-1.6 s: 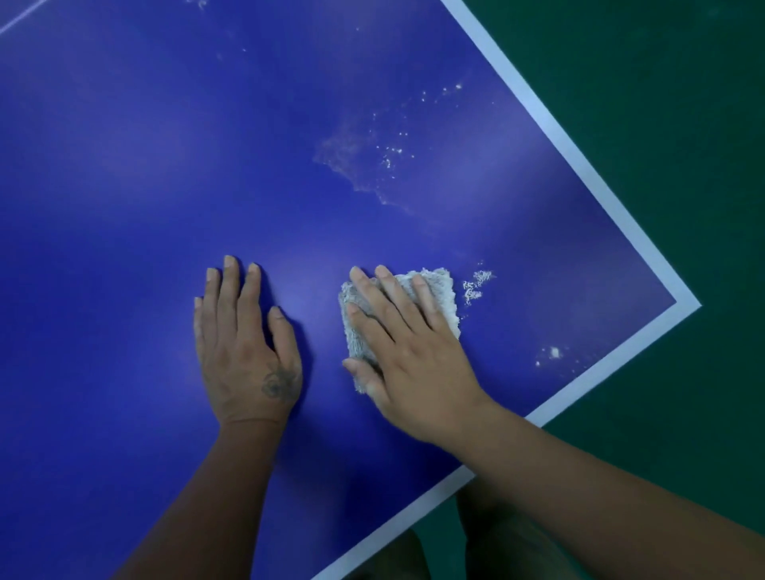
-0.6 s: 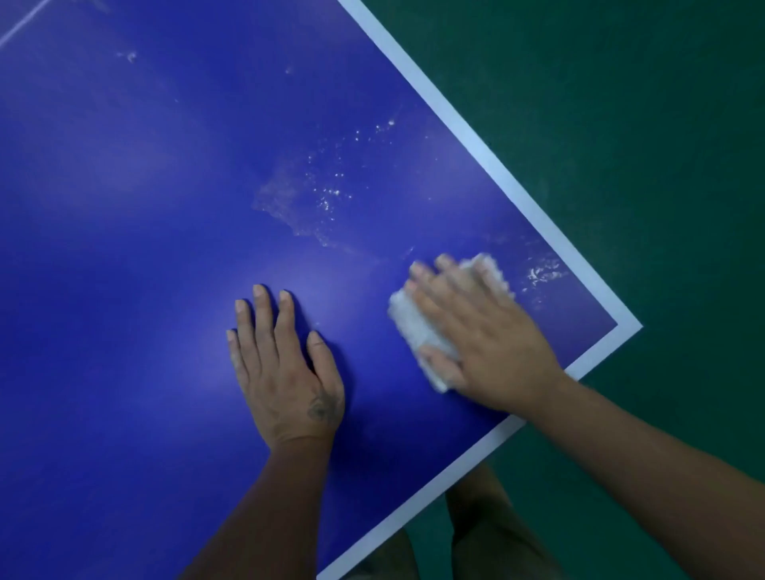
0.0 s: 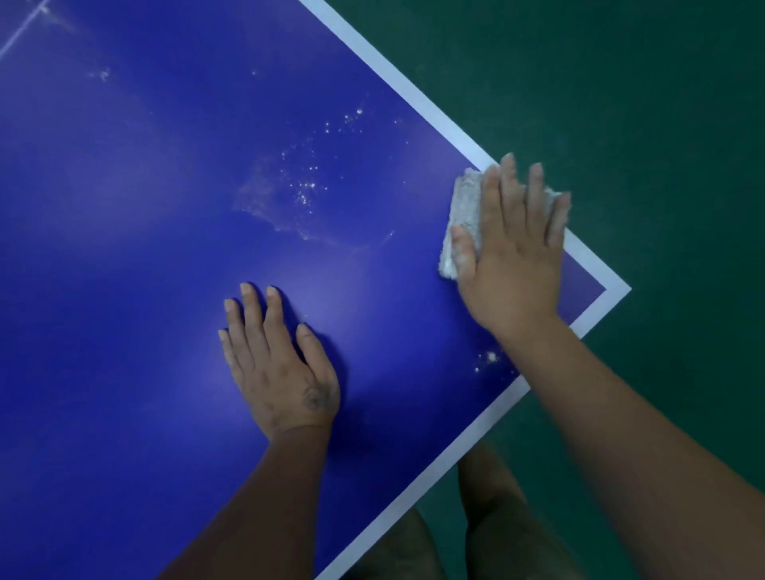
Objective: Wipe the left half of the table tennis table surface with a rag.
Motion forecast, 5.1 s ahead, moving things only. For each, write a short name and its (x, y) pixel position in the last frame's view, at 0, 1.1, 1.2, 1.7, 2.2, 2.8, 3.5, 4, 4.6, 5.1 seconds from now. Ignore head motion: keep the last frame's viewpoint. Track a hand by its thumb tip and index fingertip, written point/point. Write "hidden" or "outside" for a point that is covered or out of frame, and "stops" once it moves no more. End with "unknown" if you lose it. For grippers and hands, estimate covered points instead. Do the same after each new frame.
light blue-gray folded rag: (504, 232) (546, 312) (576, 289) (457, 316) (526, 273) (341, 333) (382, 269) (303, 279) (356, 237) (301, 212)
left hand: (291, 328)/(260, 294) (298, 332)/(269, 302) (293, 334)/(265, 305) (296, 383)/(244, 357) (302, 368)/(248, 360) (292, 391)/(249, 370) (294, 385)/(251, 369) (298, 386)/(253, 369) (297, 384)/(254, 367) (321, 323)/(281, 344)
right hand: (466, 223)/(501, 171) (513, 310)/(546, 255) (542, 278)/(594, 230) (424, 325)/(428, 266) (489, 286)/(494, 223) (325, 366)/(294, 330) (367, 292)/(332, 252) (280, 309)/(250, 268) (340, 270)/(302, 230) (278, 245)/(241, 204)

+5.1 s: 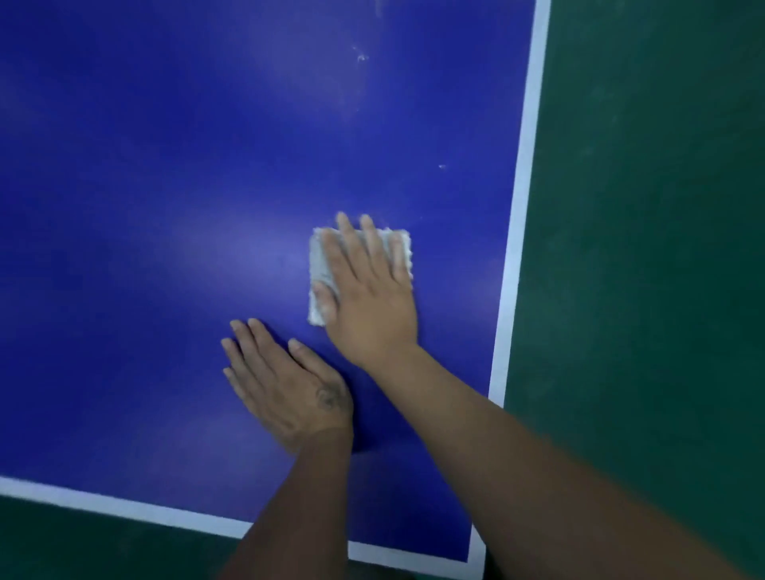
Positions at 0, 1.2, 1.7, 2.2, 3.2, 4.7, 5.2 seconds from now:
light blue-gray folded rag: (361, 276) (319, 251) (496, 175) (490, 172) (487, 113) (374, 10) (506, 72)
left hand: (285, 350)/(247, 330) (290, 346)/(244, 326) (291, 347)/(245, 327) (290, 347)/(245, 326) (340, 167)/(303, 144) stops
right hand: (322, 278)/(335, 228) (280, 270)/(270, 219) (462, 173)/(477, 127) (454, 177)/(459, 129) (456, 127)/(453, 81) (340, 12)/outside (475, 83)/(470, 37)

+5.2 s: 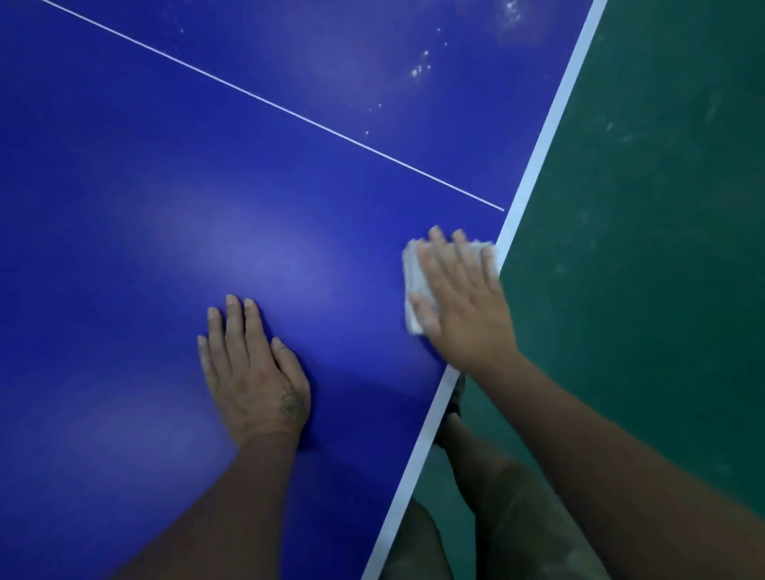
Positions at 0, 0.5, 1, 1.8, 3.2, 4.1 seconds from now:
light blue-gray folded rag: (452, 287) (489, 200) (487, 130) (429, 127) (513, 115) outside
left hand: (265, 342)/(235, 305) (275, 326)/(242, 302) (355, 195)/(307, 190) (353, 195)/(306, 188) (361, 183)/(319, 186) (429, 121)/(386, 132)
right hand: (420, 288)/(429, 240) (459, 203)/(464, 154) (456, 144)/(449, 95) (421, 153)/(388, 123) (506, 147)/(471, 113) (478, 19)/outside

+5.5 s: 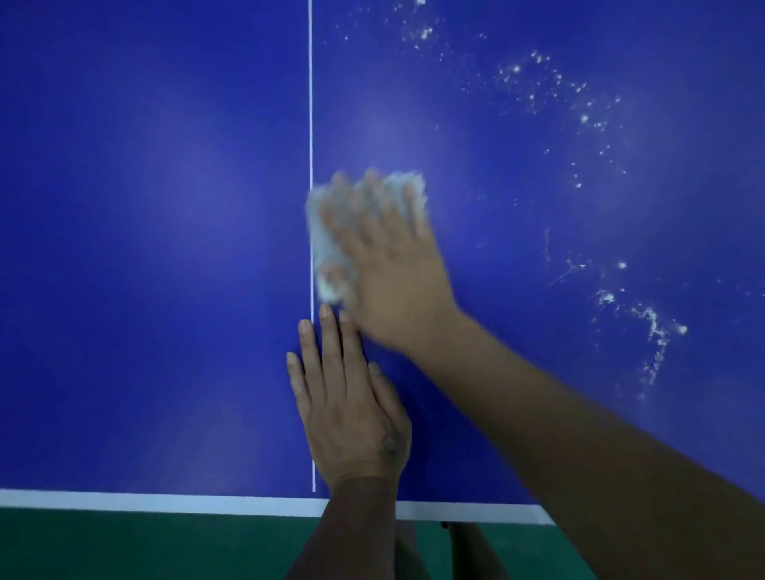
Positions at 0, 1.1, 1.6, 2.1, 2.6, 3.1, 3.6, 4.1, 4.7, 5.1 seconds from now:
light blue-gray folded rag: (368, 237) (495, 218) (460, 293) (373, 283) (420, 298) (541, 303) (558, 331) (606, 328) (641, 370) (764, 389)
left hand: (361, 364)/(333, 319) (361, 366)/(331, 319) (357, 364)/(324, 325) (347, 378)/(298, 337) (362, 368)/(303, 331) (372, 367)/(333, 320) (374, 367)/(333, 320) (383, 368)/(348, 319) (392, 373)/(369, 319) (562, 391)/(537, 328)
right hand: (337, 251)/(337, 187) (453, 228)/(466, 169) (415, 307)/(427, 247) (339, 314)/(336, 251) (379, 312)/(395, 252) (500, 293)/(546, 246) (516, 319)/(567, 275) (563, 314)/(619, 270) (596, 357)/(651, 312) (721, 372)/outside

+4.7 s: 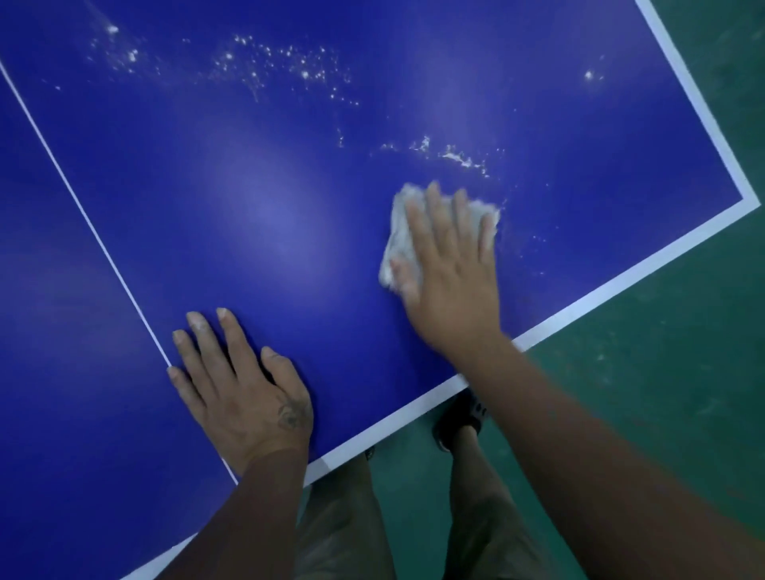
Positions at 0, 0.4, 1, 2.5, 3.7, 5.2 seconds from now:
light blue-gray folded rag: (439, 244) (524, 214) (557, 180) (518, 312) (543, 240) (678, 73)
left hand: (257, 354)/(210, 319) (382, 289)/(338, 251) (410, 268)/(370, 235) (372, 292)/(351, 258) (341, 334)/(316, 297) (510, 222)/(458, 203)
right hand: (404, 252)/(423, 198) (492, 216)/(505, 166) (523, 188)/(539, 137) (483, 322)/(504, 269) (515, 236)/(540, 189) (652, 85)/(657, 34)

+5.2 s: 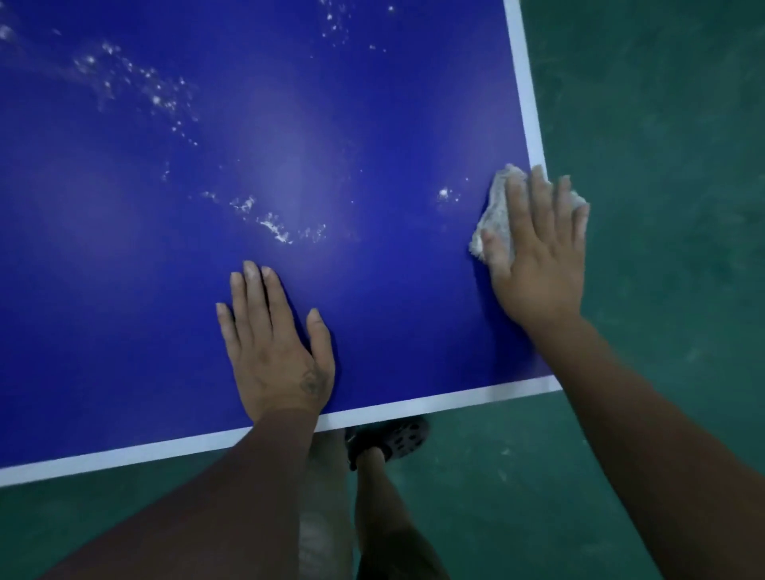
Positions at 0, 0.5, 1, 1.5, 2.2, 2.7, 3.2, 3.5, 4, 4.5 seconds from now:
light blue-gray folded rag: (528, 224) (537, 239) (446, 257) (469, 236) (423, 217) (390, 171) (308, 116) (265, 234) (222, 113) (145, 88)
left hand: (302, 311)/(253, 274) (301, 316)/(252, 275) (302, 315)/(253, 275) (329, 311)/(270, 313) (342, 321)/(287, 329) (341, 327)/(286, 340) (343, 326)/(289, 338) (342, 325)/(292, 336) (340, 323)/(288, 335) (174, 254)/(129, 283)
right hand: (498, 226)/(523, 177) (512, 252)/(527, 199) (417, 280)/(406, 229) (459, 270)/(425, 228) (415, 250)/(376, 210) (385, 200)/(348, 161) (302, 145)/(273, 94) (271, 269)/(221, 246) (220, 145)/(180, 98) (139, 119)/(90, 76)

